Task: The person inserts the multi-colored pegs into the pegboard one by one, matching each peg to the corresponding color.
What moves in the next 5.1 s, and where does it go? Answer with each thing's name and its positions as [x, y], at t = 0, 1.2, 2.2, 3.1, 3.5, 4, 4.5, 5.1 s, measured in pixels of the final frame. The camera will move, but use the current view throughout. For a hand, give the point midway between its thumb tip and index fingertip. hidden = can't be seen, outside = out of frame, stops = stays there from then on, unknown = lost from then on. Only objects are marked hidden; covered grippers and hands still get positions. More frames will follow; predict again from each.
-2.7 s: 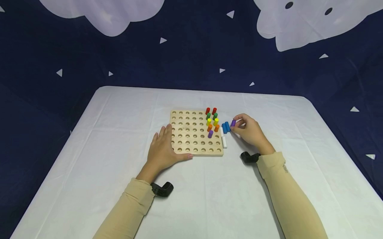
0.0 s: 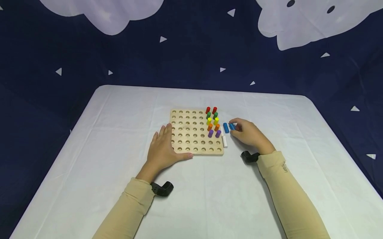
blue peg: [232, 126] [220, 134] [212, 139] stops
blue peg: [226, 127] [226, 127] [226, 127] [229, 128] [229, 129] [224, 136] [221, 139] [220, 140]
right hand: [231, 127] [219, 135] [212, 137] [227, 129] [227, 131] [221, 138] stops

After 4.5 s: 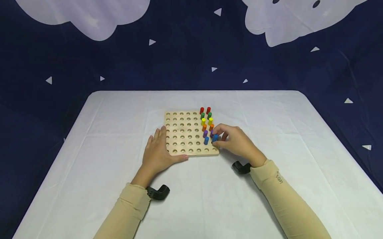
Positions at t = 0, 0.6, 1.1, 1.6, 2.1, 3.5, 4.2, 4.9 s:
white peg: hidden hidden [221, 140] [225, 137] [222, 130] [208, 146] stops
right hand: [213, 141] [216, 140] [220, 141] [224, 139] [223, 131] [209, 149] [207, 149] [217, 128]

